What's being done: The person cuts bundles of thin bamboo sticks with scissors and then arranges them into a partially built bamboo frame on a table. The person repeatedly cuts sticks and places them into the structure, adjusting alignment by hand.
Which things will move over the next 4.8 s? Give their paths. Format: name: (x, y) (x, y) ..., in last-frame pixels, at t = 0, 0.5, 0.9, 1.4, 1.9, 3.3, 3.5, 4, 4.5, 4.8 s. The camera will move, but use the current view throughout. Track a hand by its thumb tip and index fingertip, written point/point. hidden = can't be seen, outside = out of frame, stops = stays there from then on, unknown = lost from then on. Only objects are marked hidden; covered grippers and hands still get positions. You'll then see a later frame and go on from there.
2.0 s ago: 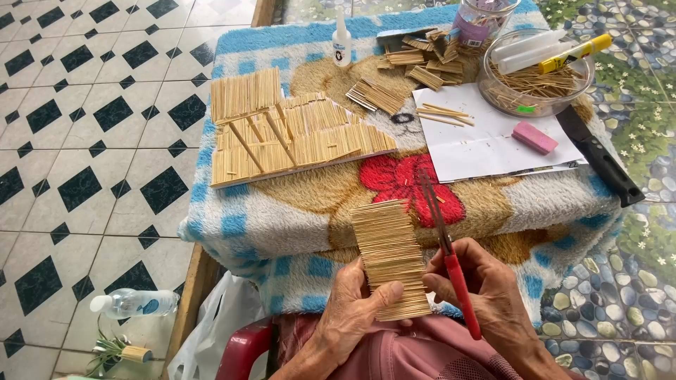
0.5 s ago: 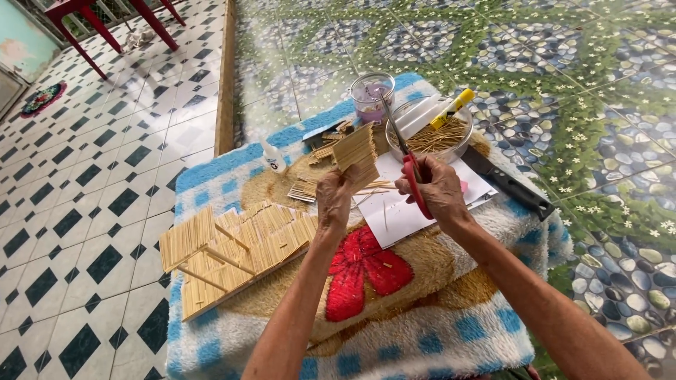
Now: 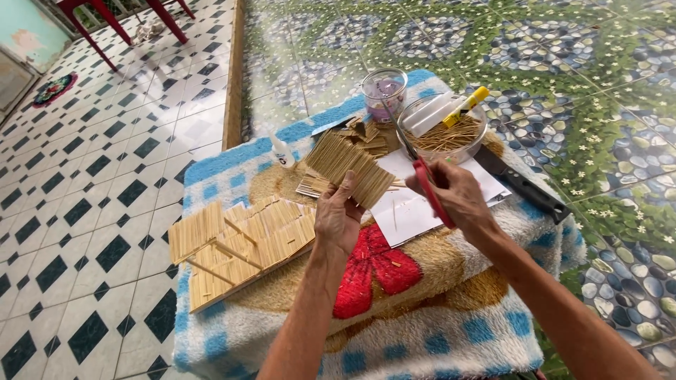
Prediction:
rectangular panel of bamboo sticks: (350, 169) (334, 248) (330, 290) (377, 325) (395, 346) (304, 334) (301, 337) (308, 339) (313, 338) (316, 336)
red-handled scissors: (419, 169) (444, 278) (454, 317) (439, 242) (393, 265) (424, 373) (422, 376) (409, 378) stops
left hand: (350, 173)/(349, 174) (323, 254)/(332, 238) (327, 295)/(331, 280) (385, 324)/(384, 327) (402, 348)/(403, 340) (322, 330)/(301, 303) (318, 331)/(299, 304) (328, 336)/(311, 312) (326, 335)/(314, 310) (329, 330)/(316, 304)
right hand: (409, 184)/(418, 181) (450, 306)/(428, 295) (437, 337)/(451, 339) (416, 277)/(423, 257) (402, 292)/(405, 284) outside (423, 379)/outside outside outside outside

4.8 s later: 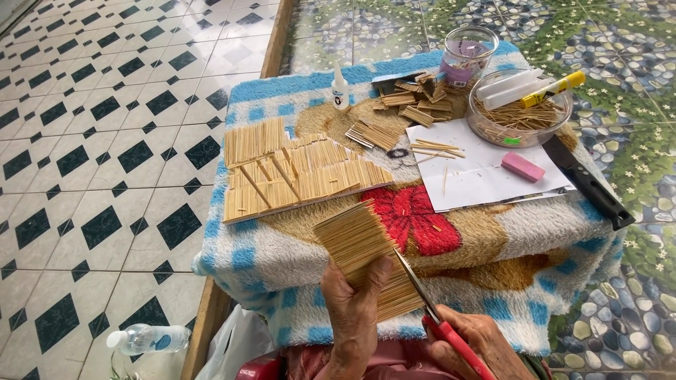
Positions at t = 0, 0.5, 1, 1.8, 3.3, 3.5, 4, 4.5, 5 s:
rectangular panel of bamboo sticks: (369, 263) (377, 264) (378, 265) (383, 267) (379, 271) (373, 270) (378, 277) (376, 278) (385, 281)
left hand: (386, 259)/(372, 236) (397, 264)/(379, 240) (397, 263)/(377, 235) (399, 272)/(337, 243) (398, 268)/(366, 233) (385, 269)/(332, 244) (391, 274)/(338, 247) (388, 272)/(332, 251) (390, 272)/(368, 246)
right hand: (424, 341)/(448, 357) (434, 345)/(430, 336) (424, 339)/(444, 346) (422, 335)/(438, 343) (420, 335)/(438, 340) (412, 334)/(438, 343) (416, 324)/(427, 334) (417, 323)/(437, 336) (427, 334)/(424, 326)

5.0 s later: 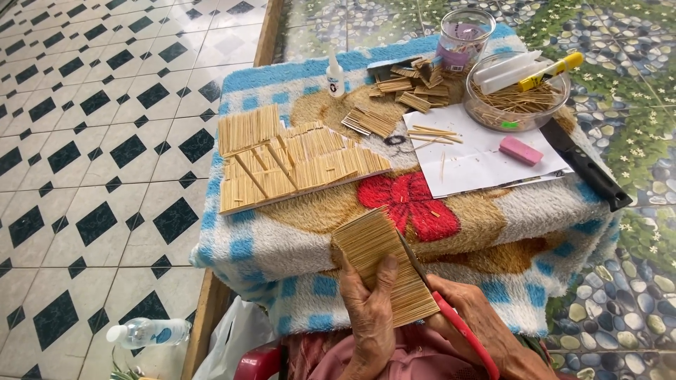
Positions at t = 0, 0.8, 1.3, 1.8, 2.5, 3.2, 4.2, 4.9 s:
rectangular panel of bamboo sticks: (386, 267) (380, 269) (387, 272) (396, 265) (395, 279) (388, 284) (398, 289) (404, 294)
left hand: (391, 258)/(367, 233) (383, 258)/(360, 233) (391, 265)/(358, 244) (381, 260)/(367, 224) (392, 257)/(335, 234) (378, 248)/(362, 225) (384, 257)/(369, 230) (394, 256)/(377, 227)
right hand: (428, 318)/(425, 310) (424, 314)/(432, 312) (414, 310)/(433, 310) (414, 313)/(425, 307) (418, 301)/(404, 291) (417, 305)/(429, 312) (418, 299)/(402, 295) (416, 307)/(401, 292)

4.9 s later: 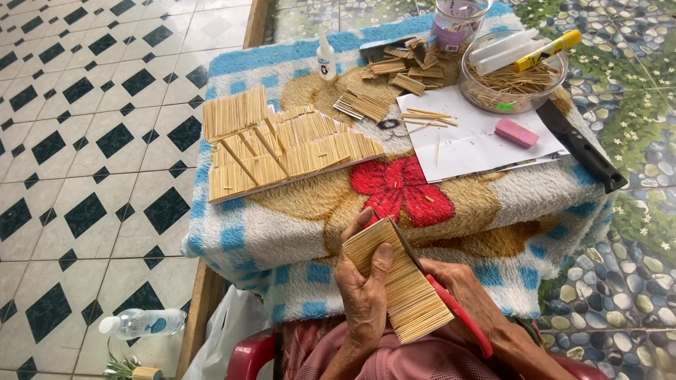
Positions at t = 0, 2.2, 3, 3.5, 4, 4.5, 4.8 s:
rectangular panel of bamboo sticks: (397, 281) (383, 261) (402, 291) (398, 288) (397, 290) (396, 293) (399, 298)
left hand: (387, 243)/(369, 213) (375, 241)/(360, 220) (386, 247)/(352, 212) (377, 246)/(357, 213) (374, 243)/(364, 220) (374, 238)/(370, 255) (380, 242)/(376, 259)
right hand: (409, 293)/(394, 279) (424, 279)/(418, 271) (406, 290)/(417, 296) (411, 291)/(426, 298) (418, 273)/(425, 294) (413, 279)/(416, 294) (415, 279)/(405, 295)

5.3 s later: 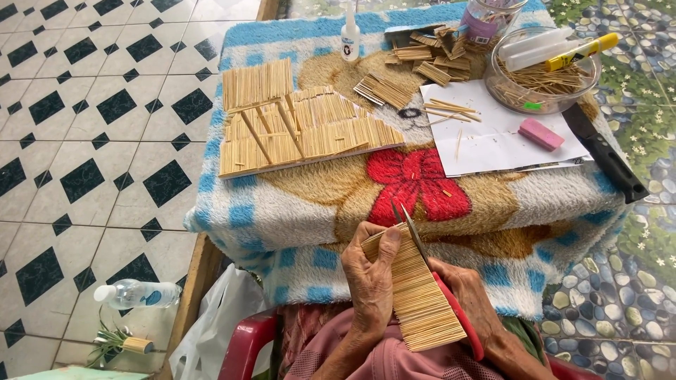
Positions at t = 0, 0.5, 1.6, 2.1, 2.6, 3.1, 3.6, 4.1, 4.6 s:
rectangular panel of bamboo sticks: (413, 287) (416, 289) (421, 295) (419, 294) (420, 293) (422, 295) (417, 289) (422, 275) (416, 250)
red-handled scissors: (435, 277) (437, 270) (439, 272) (434, 267) (447, 260) (489, 216) (493, 126) (479, 132) (495, 136)
left hand: (395, 228)/(392, 247) (401, 229)/(397, 246) (409, 234)/(404, 250) (407, 234)/(402, 250) (407, 233)/(402, 249) (411, 235)/(406, 248) (405, 229)/(401, 244) (401, 228)/(393, 231) (379, 221)/(380, 214)
right hand: (420, 280)/(414, 282) (422, 268)/(401, 267) (422, 272)/(410, 267) (428, 265)/(427, 280) (429, 258)/(439, 273) (469, 217)/(472, 232) (464, 149)/(508, 146) (474, 147)/(508, 144) (441, 230)/(423, 218)

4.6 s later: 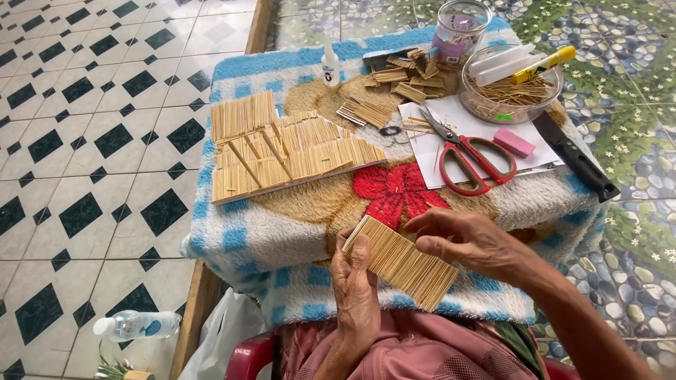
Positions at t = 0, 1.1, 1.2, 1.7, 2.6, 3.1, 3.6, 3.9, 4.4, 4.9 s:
rectangular panel of bamboo sticks: (399, 263) (428, 256) (426, 256) (391, 245) (365, 239) (356, 238) (350, 240) (350, 241) (349, 245) (325, 221)
red-handled scissors: (465, 152) (465, 152) (465, 152) (465, 152) (459, 147) (499, 176) (488, 259) (468, 262) (448, 259) (414, 261)
left hand: (362, 238)/(363, 231) (412, 261)/(397, 268) (394, 251)/(394, 263) (401, 253)/(377, 227) (389, 247)/(365, 224) (382, 245)/(363, 227) (377, 245)/(365, 228) (381, 247)/(374, 242) (378, 248)/(359, 224) (328, 220)/(342, 220)
right hand: (419, 243)/(405, 232) (461, 238)/(455, 233) (458, 241)/(455, 235) (423, 245)/(425, 240) (462, 175)/(487, 165) (502, 219)/(482, 202) (476, 291)/(482, 275) (457, 313)/(467, 259) (439, 310)/(452, 251) (394, 316)/(418, 255)

